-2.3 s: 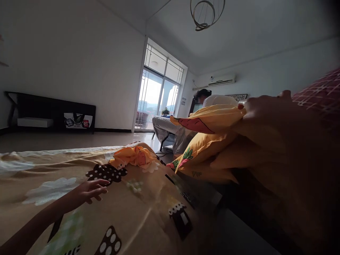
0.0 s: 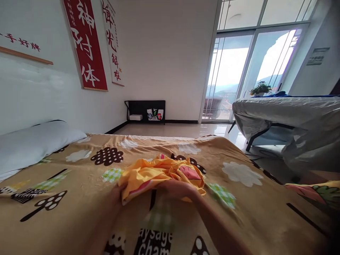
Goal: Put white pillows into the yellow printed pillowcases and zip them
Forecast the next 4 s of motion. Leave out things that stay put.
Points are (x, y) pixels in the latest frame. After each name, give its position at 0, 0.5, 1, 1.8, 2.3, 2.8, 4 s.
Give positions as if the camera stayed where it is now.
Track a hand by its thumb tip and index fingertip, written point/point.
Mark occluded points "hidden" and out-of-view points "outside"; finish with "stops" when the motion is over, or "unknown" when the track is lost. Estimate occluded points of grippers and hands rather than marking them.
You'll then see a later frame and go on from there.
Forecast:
yellow rabbit-print pillowcase: (161, 177) (152, 179) (153, 176) (174, 170) (158, 189) (156, 187) (149, 188)
left hand: (127, 182)/(132, 178) (137, 187)/(135, 175) (122, 180)/(123, 180) (116, 181)/(120, 180) (125, 187)/(120, 176) (139, 190)/(139, 188) unknown

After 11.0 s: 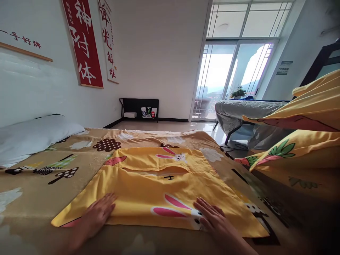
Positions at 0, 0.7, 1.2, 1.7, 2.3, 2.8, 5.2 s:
yellow rabbit-print pillowcase: (158, 186) (158, 187) (159, 186) (159, 180) (159, 183) (158, 181) (159, 174)
left hand: (114, 206)/(118, 197) (96, 204)/(98, 191) (93, 205)/(99, 194) (145, 171)/(147, 173) (143, 189)/(147, 180) (149, 177)/(148, 181) (118, 148)/(117, 149)
right hand: (198, 218)/(193, 204) (210, 215)/(203, 204) (209, 207)/(204, 203) (172, 178)/(168, 177) (174, 182)/(174, 185) (157, 189)/(156, 189) (202, 154)/(203, 156)

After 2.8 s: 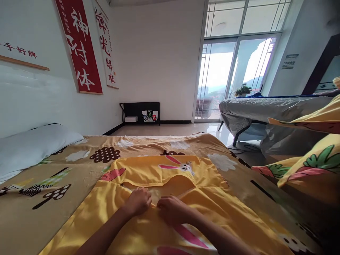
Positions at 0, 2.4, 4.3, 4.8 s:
yellow rabbit-print pillowcase: (161, 204) (163, 190) (164, 201) (160, 203)
left hand: (149, 196)/(149, 201) (116, 158)/(114, 159) unknown
right hand: (160, 213)/(158, 212) (211, 161)/(212, 164) (221, 218)/(213, 206) (159, 211)/(156, 202)

